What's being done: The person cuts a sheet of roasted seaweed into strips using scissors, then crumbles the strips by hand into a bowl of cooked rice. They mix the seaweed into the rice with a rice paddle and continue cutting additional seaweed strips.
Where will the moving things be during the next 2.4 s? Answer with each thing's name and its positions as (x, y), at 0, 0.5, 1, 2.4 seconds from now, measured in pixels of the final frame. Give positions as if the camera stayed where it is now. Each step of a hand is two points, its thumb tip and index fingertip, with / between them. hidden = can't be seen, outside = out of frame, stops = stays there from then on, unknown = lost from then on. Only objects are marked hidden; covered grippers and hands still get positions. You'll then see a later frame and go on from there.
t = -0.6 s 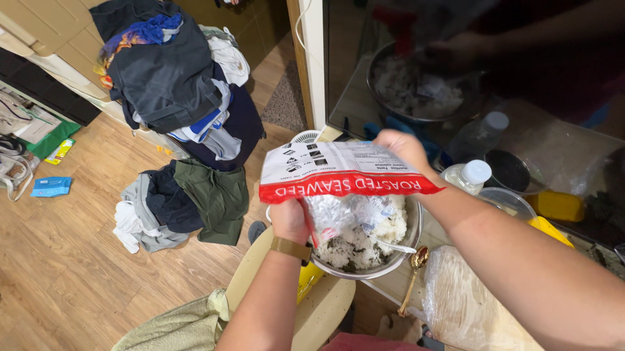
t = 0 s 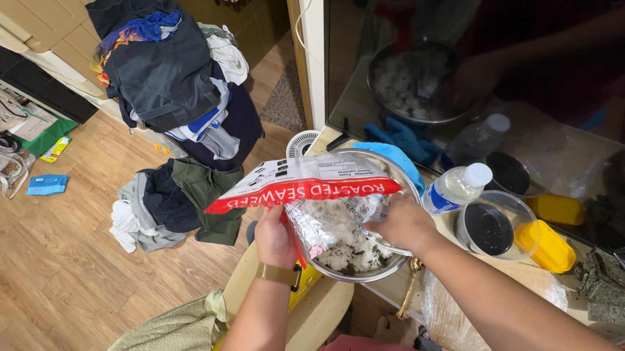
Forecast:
red and clear roasted seaweed bag: (314, 197) (303, 203) (296, 204) (360, 180)
small white desiccant packet: (372, 212) (372, 210) (370, 215) (531, 246)
left hand: (279, 201)/(281, 186) (270, 207)/(278, 199) (271, 208)/(282, 199) (331, 178)/(345, 164)
right hand: (365, 227)/(393, 201) (386, 204)/(393, 198) (372, 219)/(383, 206) (550, 269)/(536, 255)

